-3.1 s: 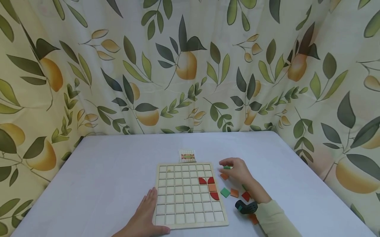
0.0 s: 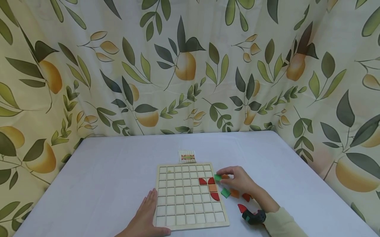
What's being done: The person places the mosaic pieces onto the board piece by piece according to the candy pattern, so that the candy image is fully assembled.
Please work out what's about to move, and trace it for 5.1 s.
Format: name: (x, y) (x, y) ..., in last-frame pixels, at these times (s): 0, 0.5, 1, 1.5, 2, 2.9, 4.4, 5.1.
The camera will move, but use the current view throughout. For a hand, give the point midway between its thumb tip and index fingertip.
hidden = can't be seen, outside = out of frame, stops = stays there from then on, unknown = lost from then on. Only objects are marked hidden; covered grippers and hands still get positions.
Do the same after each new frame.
green square tile: (218, 178) (211, 182) (208, 186) (205, 188) stops
right hand: (224, 177) (217, 182) (214, 186) (211, 188) (211, 188) (211, 188) (232, 193) (246, 209)

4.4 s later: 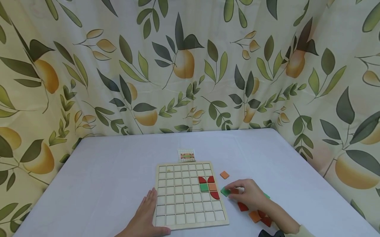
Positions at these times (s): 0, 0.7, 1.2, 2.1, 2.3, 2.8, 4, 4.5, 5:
red quarter-circle tile: (242, 207) (243, 207) (243, 208) (238, 205) (238, 205) (238, 206) (240, 208) (232, 204) (221, 201)
right hand: (232, 192) (246, 208) (247, 209) (242, 205) (243, 203) (241, 206) (244, 207) (236, 203) (225, 199)

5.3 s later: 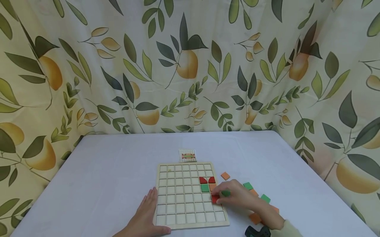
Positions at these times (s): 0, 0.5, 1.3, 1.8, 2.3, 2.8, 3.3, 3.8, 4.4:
red quarter-circle tile: (215, 199) (210, 197) (206, 196) stops
right hand: (220, 199) (214, 196) (211, 195) (211, 195) (212, 194) (220, 184) (229, 178) (233, 176) (232, 176)

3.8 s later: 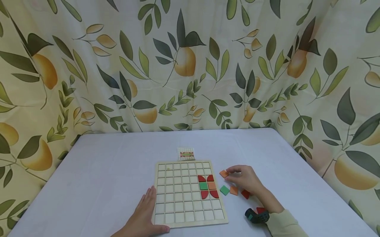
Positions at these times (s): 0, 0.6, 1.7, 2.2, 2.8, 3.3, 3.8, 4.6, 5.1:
orange square tile: (224, 174) (223, 174) (212, 173) (201, 174) (196, 176) (194, 178) stops
right hand: (231, 175) (231, 175) (218, 172) (207, 174) (202, 175) (201, 177) stops

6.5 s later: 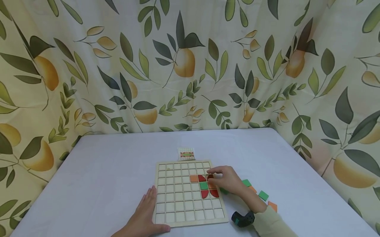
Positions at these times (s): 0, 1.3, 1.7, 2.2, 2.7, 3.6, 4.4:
green square tile: (224, 191) (224, 191) (225, 189) (224, 186) (224, 184) (215, 182) (202, 185)
right hand: (213, 175) (229, 187) (229, 189) (229, 186) (230, 184) (220, 182) (209, 183)

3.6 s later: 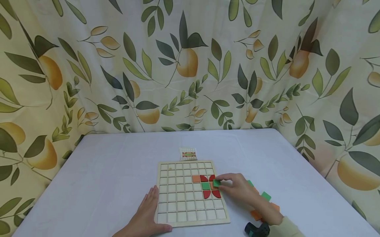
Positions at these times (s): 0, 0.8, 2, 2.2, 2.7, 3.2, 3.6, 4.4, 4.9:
green square tile: (217, 183) (204, 185) (199, 186) stops
right hand: (222, 183) (211, 184) (204, 185) (204, 185) (204, 186) (204, 186) (206, 185) (223, 184) (233, 187)

